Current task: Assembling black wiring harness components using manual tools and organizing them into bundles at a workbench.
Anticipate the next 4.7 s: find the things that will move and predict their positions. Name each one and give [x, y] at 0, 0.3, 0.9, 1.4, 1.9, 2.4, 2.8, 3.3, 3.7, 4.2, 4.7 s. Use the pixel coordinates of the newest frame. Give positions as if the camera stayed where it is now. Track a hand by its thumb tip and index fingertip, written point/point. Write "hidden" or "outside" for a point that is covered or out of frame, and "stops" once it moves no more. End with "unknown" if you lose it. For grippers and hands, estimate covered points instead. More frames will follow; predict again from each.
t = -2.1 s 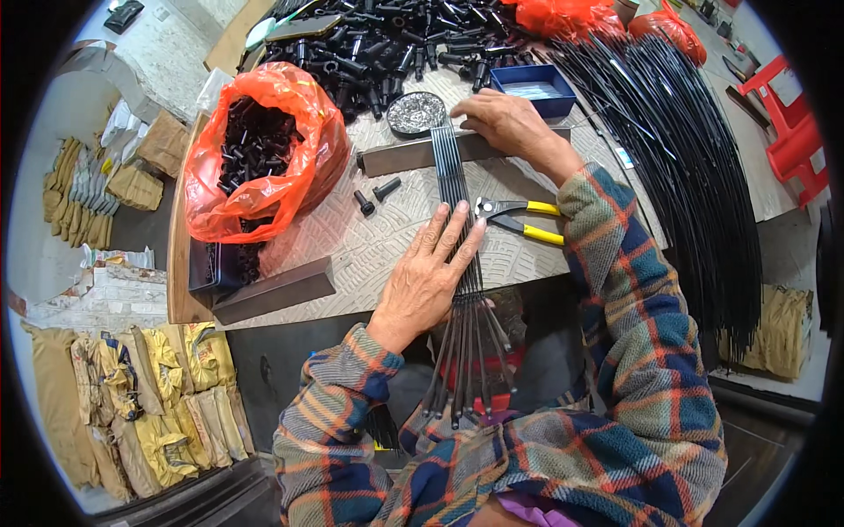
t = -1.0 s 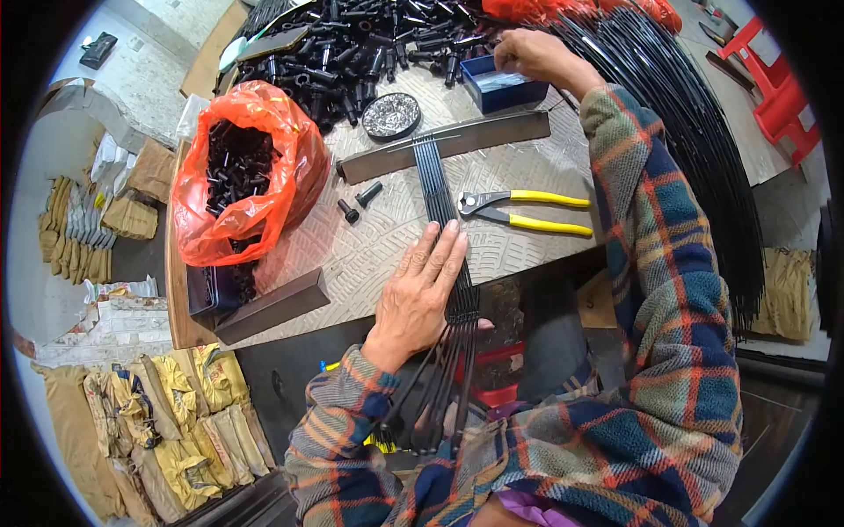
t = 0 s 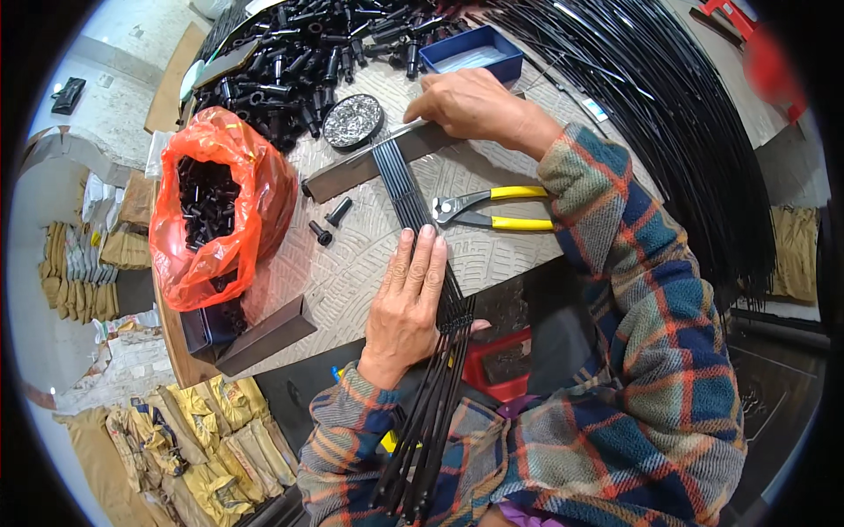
bundle of black umbrella ribs: [455, 320] [452, 321] [452, 320] [445, 320] [456, 320] [456, 319] [456, 318] [451, 295] [435, 272] [443, 398] [441, 393]
thin silver wire: [400, 133] [394, 136] [395, 135] [384, 140] [397, 131] [393, 135] [391, 137] [377, 131] [358, 154] hidden hidden
thin silver wire: hidden hidden hidden hidden hidden hidden hidden hidden hidden [437, 362] [431, 335]
right hand: [435, 115]/[412, 115] [431, 114]/[408, 117] [422, 114]/[400, 120] [406, 117]/[395, 119] [415, 114]/[406, 118] [409, 118]/[399, 119] [414, 111]/[410, 104] [471, 59]/[466, 55] [489, 57]/[471, 57] [525, 328]/[461, 377] [522, 309]/[465, 337]

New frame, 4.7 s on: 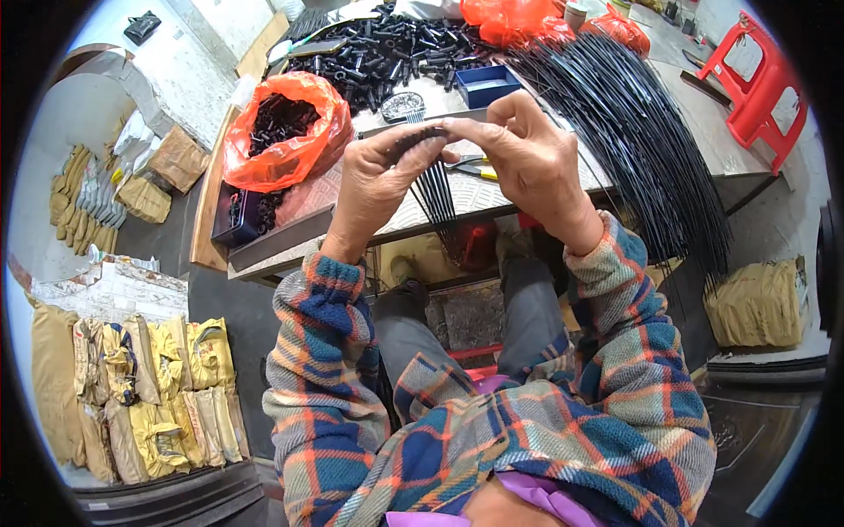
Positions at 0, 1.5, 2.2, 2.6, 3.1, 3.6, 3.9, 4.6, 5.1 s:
bundle of black umbrella ribs: [437, 198] [431, 203] [437, 201] [439, 202] [436, 202] [444, 209] [465, 253] [596, 352] [437, 255]
thin silver wire: hidden hidden hidden hidden hidden hidden [413, 134] [439, 258] [452, 268]
thin silver wire: [443, 129] [439, 139] [460, 138] [459, 141] [434, 145] [478, 283] [498, 356] hidden hidden
left hand: [436, 144]/[447, 124] [436, 161]/[448, 137] [452, 170]/[462, 134] [453, 181]/[459, 135] [442, 188]/[441, 142] [454, 251]/[453, 190] [441, 228]/[462, 191] [487, 292]/[482, 277] [412, 232]/[399, 230]
right hand: [485, 135]/[458, 119] [487, 140]/[449, 127] [493, 131]/[483, 120] [489, 140]/[480, 125] [467, 144]/[454, 130] [479, 228]/[467, 218] [541, 349]/[527, 335] [768, 460]/[772, 465] [507, 346]/[495, 326]

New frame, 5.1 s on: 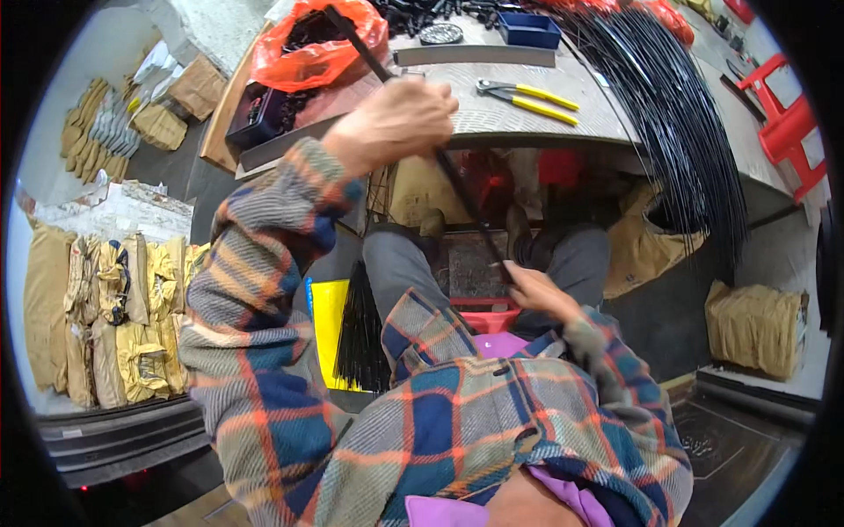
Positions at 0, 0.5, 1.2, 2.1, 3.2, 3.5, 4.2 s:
bundle of black umbrella ribs: [451, 174] [475, 208] [484, 232] [495, 284] [499, 272] stops
thin silver wire: [467, 181] [475, 196] [477, 218] [463, 190] stops
thin silver wire: hidden [468, 186] [471, 211] [466, 177] [474, 181] stops
left hand: [431, 134]/[419, 130] [493, 256]/[498, 244] [497, 227]/[508, 222] [481, 205]/[484, 196] [487, 210]/[488, 197] stops
right hand: [509, 289]/[499, 266] [471, 284]/[461, 276] [537, 191]/[501, 126] [502, 191]/[506, 186] [512, 191]/[513, 191] stops

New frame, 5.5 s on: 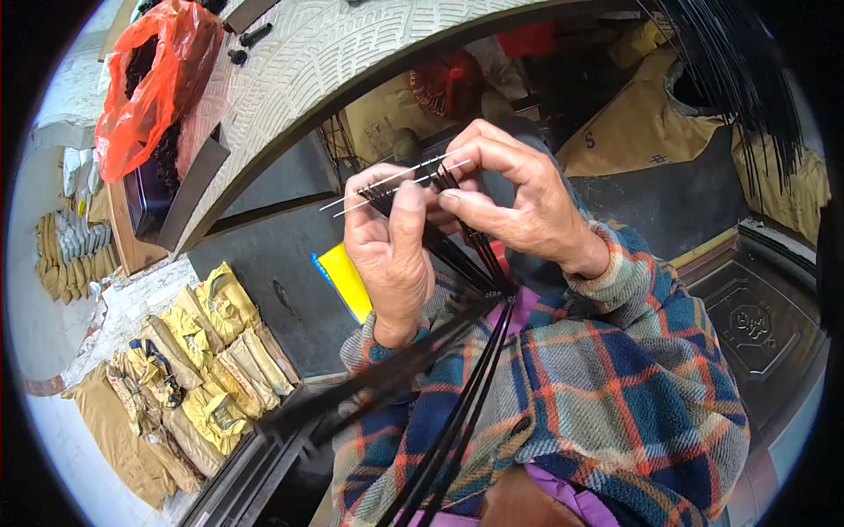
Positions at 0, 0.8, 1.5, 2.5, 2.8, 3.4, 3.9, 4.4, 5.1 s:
bundle of black umbrella ribs: [501, 295] [521, 301] [527, 302] [497, 309] [480, 312] [483, 315] [475, 317] stops
thin silver wire: [401, 188] [396, 210] [397, 208] [418, 218] [422, 224] [441, 229] [433, 223] [435, 223] [422, 223]
thin silver wire: [388, 179] [391, 194] [398, 191] [427, 200] [433, 204] [453, 209] [446, 205] [447, 207] [415, 215]
left hand: [401, 186]/[394, 174] [395, 205]/[396, 191] [400, 202]/[402, 191] [436, 212]/[432, 199] [443, 216]/[437, 202] [466, 218]/[458, 210] [459, 212]/[454, 202] [465, 213]/[460, 203] [455, 213]/[450, 203]
right hand: [449, 198]/[450, 174] [457, 209]/[461, 187] [456, 212]/[468, 192] [491, 213]/[490, 192] [495, 218]/[492, 191] [508, 228]/[503, 189] [499, 226]/[489, 177] [503, 226]/[493, 183] [478, 238]/[466, 189]

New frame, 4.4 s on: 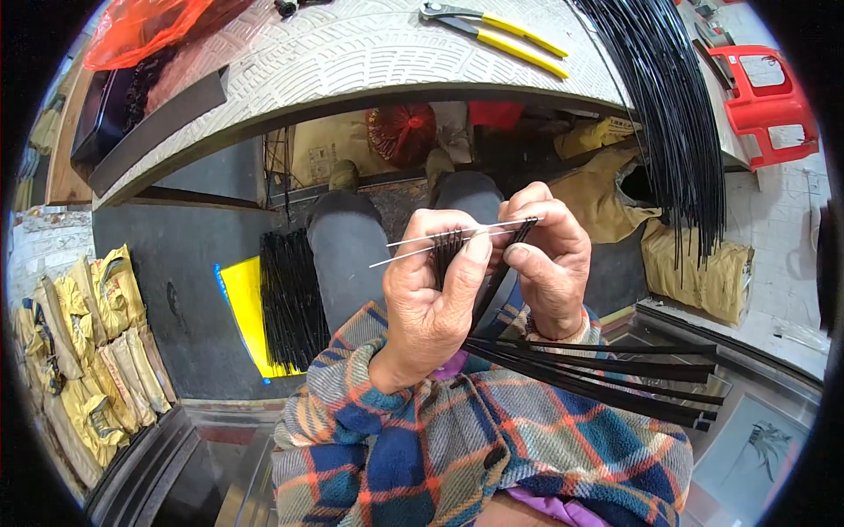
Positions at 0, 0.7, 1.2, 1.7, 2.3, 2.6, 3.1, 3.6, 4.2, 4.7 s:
bundle of black umbrella ribs: [472, 341] [476, 341] [486, 344] [494, 333] [464, 287] [420, 280] [414, 270] [414, 290] [430, 278] [449, 291]
thin silver wire: [444, 245] [437, 241] [444, 210] [458, 204] [446, 170] [404, 171] [389, 171] [407, 164] [412, 161] [442, 179]
thin silver wire: [462, 232] [432, 232] [448, 196] [465, 195] [440, 160] [396, 162] [382, 163] [401, 153] [402, 149] [434, 162]
black plastic notched top cap: outside outside outside outside outside outside outside outside [417, 14] [496, 96]
black plastic runner tube: hidden hidden hidden hidden hidden hidden hidden outside [451, 14] [536, 83]
left hand: [481, 241]/[477, 231] [477, 238]/[473, 228] [477, 227]/[487, 206] [490, 226]/[492, 194] [466, 193]/[472, 175] [420, 189]/[430, 172] [409, 186]/[416, 177] [422, 182]/[434, 168] [393, 174]/[413, 173] [421, 188]/[434, 195]
right hand: [509, 259]/[510, 221] [481, 267]/[486, 219] [506, 219]/[510, 176] [522, 189]/[520, 183] outside outside outside outside [416, 30]/[427, 16] [506, 94]/[484, 65]

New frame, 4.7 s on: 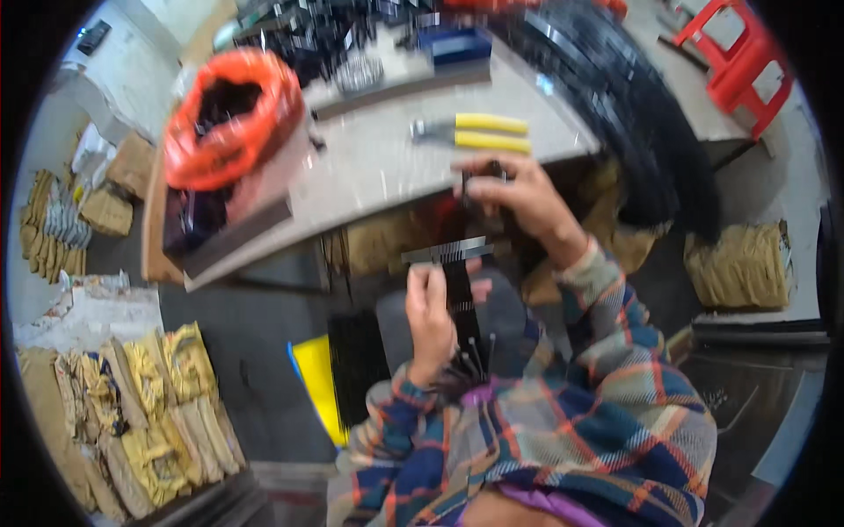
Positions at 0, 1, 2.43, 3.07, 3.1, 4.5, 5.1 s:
bundle of black umbrella ribs: [468, 336] [491, 354] [494, 354] [488, 367] [489, 366] [498, 368] [492, 378]
thin silver wire: [451, 258] [487, 291] [471, 276] [449, 280] [449, 280] [446, 294] [475, 274]
thin silver wire: [443, 248] [480, 286] [463, 269] [441, 273] [442, 274] [440, 290] [469, 274]
black plastic notched top cap: [468, 195] [461, 257] [444, 265] [422, 274] [423, 274] [408, 291] [451, 274]
black plastic runner tube: [496, 174] [479, 226] [512, 254] [483, 287] [484, 287] [475, 309] [530, 246]
left hand: [436, 267]/[449, 270] [472, 303]/[455, 272] [455, 294]/[440, 275] [441, 301]/[418, 281] [441, 302]/[418, 282] [418, 314]/[408, 294] [455, 297]/[444, 267]
right hand: [475, 191]/[459, 172] [451, 241]/[455, 239] [507, 226]/[483, 233] [451, 300]/[444, 286] [450, 301]/[443, 290] [443, 320]/[438, 306] [572, 194]/[523, 207]

